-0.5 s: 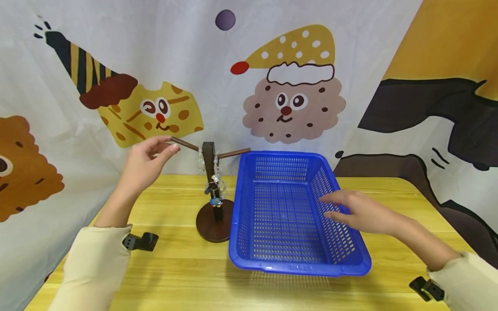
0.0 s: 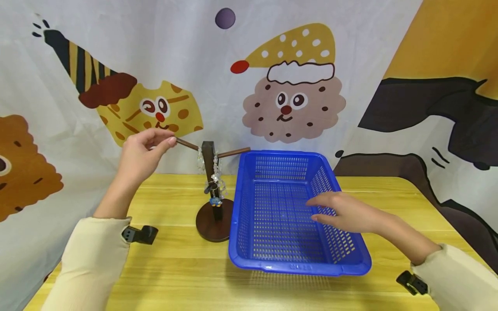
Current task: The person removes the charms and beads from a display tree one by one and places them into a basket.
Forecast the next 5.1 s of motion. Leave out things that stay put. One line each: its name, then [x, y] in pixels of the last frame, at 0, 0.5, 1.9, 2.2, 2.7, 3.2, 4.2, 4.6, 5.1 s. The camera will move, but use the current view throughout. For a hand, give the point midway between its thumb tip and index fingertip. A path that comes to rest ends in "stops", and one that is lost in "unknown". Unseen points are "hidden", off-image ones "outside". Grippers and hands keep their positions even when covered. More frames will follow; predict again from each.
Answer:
right hand: [311, 213] [294, 210] [279, 189] [275, 183] [263, 181] [242, 186] [219, 189] stops

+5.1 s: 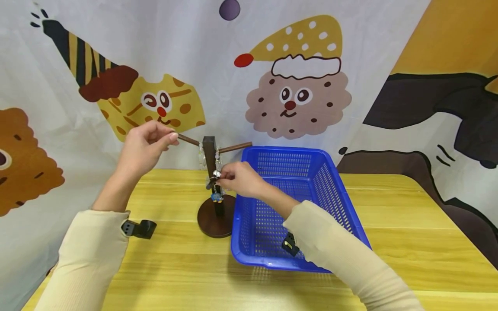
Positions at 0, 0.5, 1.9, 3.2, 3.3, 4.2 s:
blue charm keychain: [216, 192] [217, 191] [228, 194] [262, 201] [262, 207] [264, 217]
right hand: [220, 185] [220, 187] [233, 189] [268, 196] [267, 196] [252, 177]

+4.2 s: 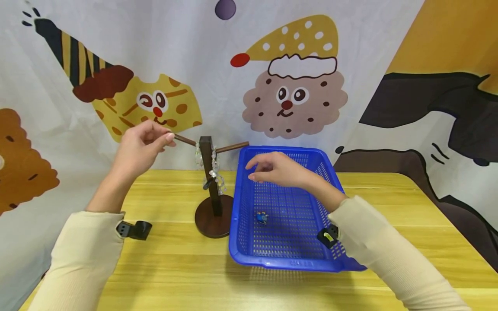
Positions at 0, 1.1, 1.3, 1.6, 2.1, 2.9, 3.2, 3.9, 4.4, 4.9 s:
clear bead bracelet: [214, 162] [214, 162] [214, 162] [214, 162] [217, 162] [227, 158] [230, 157] [244, 151] [254, 149] [264, 163]
right hand: [249, 176] [217, 175] [215, 174] [215, 175] [220, 176] [234, 170] [237, 166] [255, 152] [266, 147] [276, 163]

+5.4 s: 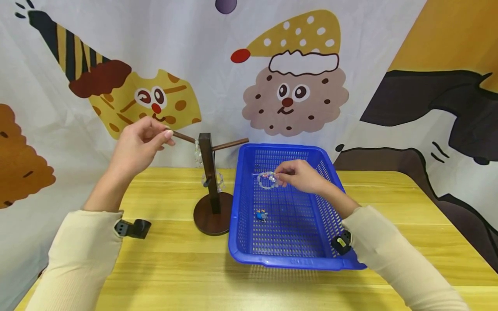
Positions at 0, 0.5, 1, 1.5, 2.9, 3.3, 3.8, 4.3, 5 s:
clear bead bracelet: [268, 180] [265, 198] [260, 206] stops
left hand: [170, 132] [170, 132] [170, 132] [170, 132] [173, 135] [189, 170] [209, 190] [209, 190] [197, 185]
right hand: [278, 178] [276, 191] [274, 187] [268, 172] [252, 147] [253, 147] [253, 147] [250, 147] [250, 159]

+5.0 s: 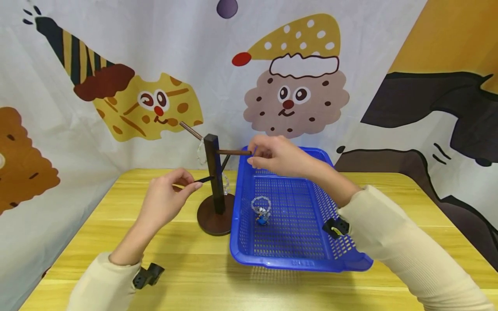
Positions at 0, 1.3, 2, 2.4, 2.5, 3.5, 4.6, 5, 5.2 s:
clear bead bracelet with pink charm: [226, 186] [227, 198] [227, 194] [227, 194] [227, 194] [229, 196] [255, 177] [268, 172] [273, 176]
left hand: [198, 186] [188, 167] stops
right hand: [251, 160] [215, 186] [227, 182] [228, 192] [227, 195] [224, 196] [257, 172] [271, 169] [276, 171]

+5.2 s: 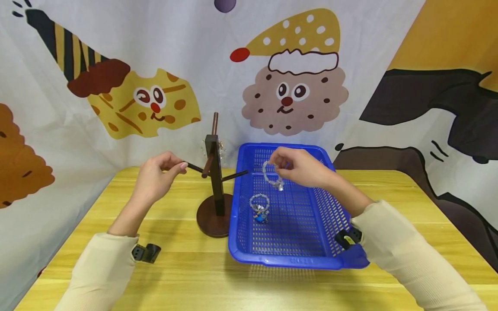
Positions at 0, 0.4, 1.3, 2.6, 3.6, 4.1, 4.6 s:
clear bead bracelet with pink charm: [272, 175] [277, 183] [278, 196] [273, 209] stops
left hand: [186, 165] [186, 165] [186, 165] [185, 165] [185, 165] [189, 165] [206, 180]
right hand: [275, 169] [281, 175] [278, 190] [263, 180] [249, 178] stops

